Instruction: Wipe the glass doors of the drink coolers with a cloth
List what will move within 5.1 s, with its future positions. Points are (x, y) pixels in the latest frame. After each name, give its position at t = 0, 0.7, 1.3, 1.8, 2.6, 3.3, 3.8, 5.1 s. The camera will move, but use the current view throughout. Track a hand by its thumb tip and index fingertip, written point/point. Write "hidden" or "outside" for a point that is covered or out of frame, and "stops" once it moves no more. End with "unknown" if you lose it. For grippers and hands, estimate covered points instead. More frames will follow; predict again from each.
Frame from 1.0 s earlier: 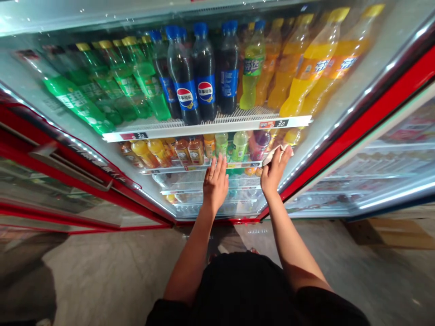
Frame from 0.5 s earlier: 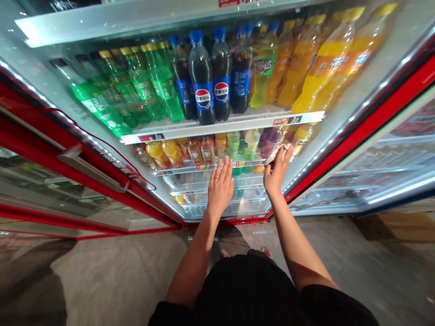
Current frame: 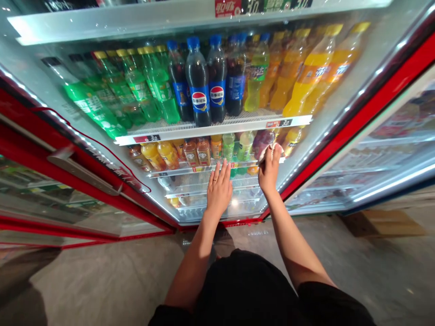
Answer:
white cleaning cloth: (271, 150) (262, 150) (270, 149) (266, 151) (252, 150) (241, 155) (243, 154) (231, 143)
left hand: (229, 182)/(230, 163) (226, 163)/(217, 144) (222, 161)/(213, 148) (218, 164)/(216, 151) (220, 165)/(220, 150) (202, 163)/(206, 152) (204, 164)/(208, 152) (180, 164)/(179, 151)
right hand: (264, 166)/(269, 147) (259, 167)/(258, 149) (263, 164)/(267, 150) (259, 166)/(262, 152) (248, 165)/(247, 151) (239, 169)/(233, 157) (238, 168)/(236, 154) (228, 160)/(225, 142)

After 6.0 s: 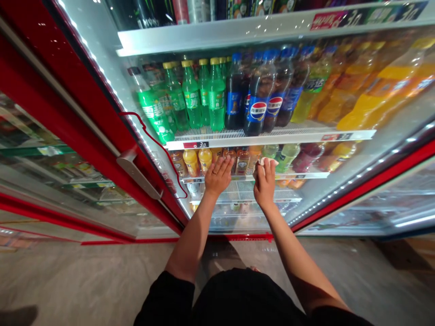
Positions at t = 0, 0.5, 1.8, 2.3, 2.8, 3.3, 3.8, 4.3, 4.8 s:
white cleaning cloth: (265, 163) (266, 160) (264, 154) (253, 153) (244, 153) (243, 156) (237, 153) (231, 153) (221, 157)
left hand: (225, 172)/(232, 159) (227, 171)/(233, 159) (208, 178)/(210, 165) (209, 177)/(211, 166) (212, 179)/(216, 166) (197, 180)/(199, 166) (200, 179)/(203, 168) (195, 181)/(200, 170) (187, 183)/(187, 171)
right hand: (260, 178)/(260, 163) (259, 175)/(260, 161) (256, 174)/(259, 157) (247, 171)/(247, 155) (235, 172)/(236, 155) (234, 173)/(236, 156) (230, 171)/(228, 155) (227, 170)/(225, 154) (219, 172)/(214, 158)

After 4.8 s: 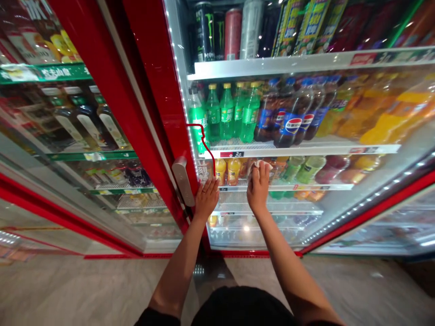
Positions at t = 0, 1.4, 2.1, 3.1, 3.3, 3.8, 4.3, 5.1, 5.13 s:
white cleaning cloth: (260, 166) (223, 170) (213, 167) (179, 166) (176, 160) (179, 161) (178, 180) (175, 165) (174, 166)
left hand: (216, 191)/(218, 179) (193, 180)/(195, 167) (194, 181)/(193, 168) (188, 190)/(183, 175) (186, 193)/(179, 178) (167, 193)/(155, 177) (177, 195)/(162, 179) (173, 173)/(171, 158) (173, 173)/(171, 158)
right hand: (254, 180)/(255, 166) (227, 183)/(217, 170) (216, 181)/(205, 168) (186, 183)/(175, 169) (178, 174)/(166, 158) (182, 178)/(164, 167) (184, 186)/(184, 164) (200, 198)/(192, 181) (200, 199)/(192, 181)

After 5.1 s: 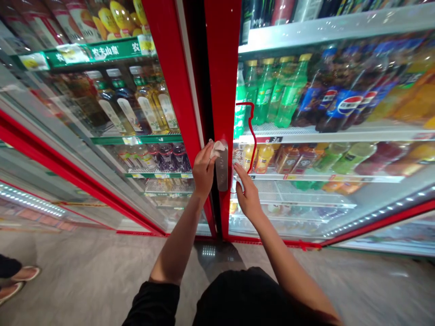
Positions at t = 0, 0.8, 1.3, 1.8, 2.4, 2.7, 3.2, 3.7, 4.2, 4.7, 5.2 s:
white cleaning cloth: (217, 149) (222, 157) (226, 183) (224, 181) (239, 173) (246, 171) (238, 169) (243, 166) (245, 170) stops
left hand: (214, 156)/(216, 140) (219, 174)/(227, 163) (220, 191)/(230, 183) (232, 190)/(239, 186) (233, 181)/(240, 168) (238, 182)/(239, 165) (228, 168)/(229, 154) (229, 170)/(230, 157) (229, 170)/(229, 157) (230, 170)/(225, 154) (230, 169)/(224, 158)
right hand: (239, 183)/(233, 165) (238, 194)/(234, 178) (241, 201)/(233, 184) (244, 198)/(239, 180) (238, 184)/(237, 172) (248, 175)/(251, 166) (239, 176)/(237, 165) (240, 177)/(234, 167) (240, 179)/(237, 168) (246, 175)/(241, 165) (247, 177)/(239, 168)

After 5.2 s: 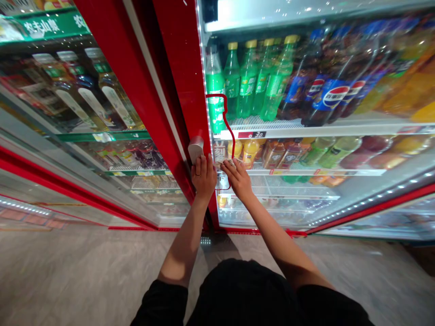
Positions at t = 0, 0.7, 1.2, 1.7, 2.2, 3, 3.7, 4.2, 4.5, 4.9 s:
white cleaning cloth: (228, 165) (239, 163) (252, 163) (260, 164) (266, 165) (275, 161) (284, 160) (291, 162) (303, 161) (306, 163)
left hand: (213, 167)/(206, 155) (211, 171)/(204, 158) (229, 176)/(228, 160) (242, 171)/(240, 152) (243, 171)/(238, 152) (261, 171)/(258, 151) (263, 172)/(255, 153) (262, 171)/(252, 154) (269, 184)/(265, 168) (269, 181)/(262, 167)
right hand: (229, 174)/(220, 165) (241, 173)/(233, 164) (251, 174)/(243, 163) (259, 174)/(256, 165) (265, 175)/(262, 165) (275, 173)/(273, 163) (288, 173)/(286, 162) (294, 174)/(292, 164) (303, 174)/(306, 163) (307, 175)/(310, 165)

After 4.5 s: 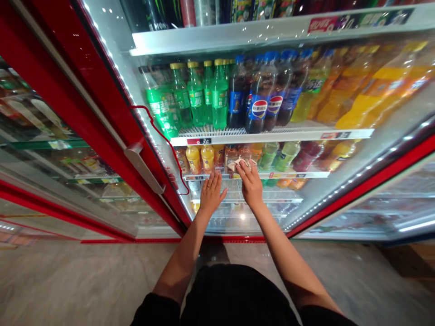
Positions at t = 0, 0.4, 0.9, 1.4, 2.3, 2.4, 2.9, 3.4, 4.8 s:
white cleaning cloth: (240, 165) (243, 166) (243, 167) (243, 168) (252, 167) (252, 165) (253, 164) (264, 164) (284, 162)
left hand: (225, 188)/(220, 172) (227, 185)/(221, 172) (227, 185)/(220, 172) (226, 185)/(219, 171) (232, 189)/(228, 174) (239, 190)/(240, 175) (239, 185)/(239, 170) (240, 186)/(240, 172) (259, 188)/(258, 173)
right hand: (245, 177)/(238, 166) (248, 178)/(242, 168) (249, 176)/(243, 166) (248, 178)/(241, 167) (259, 177)/(255, 168) (258, 176)/(253, 167) (261, 174)/(253, 163) (268, 175)/(262, 163) (291, 173)/(283, 163)

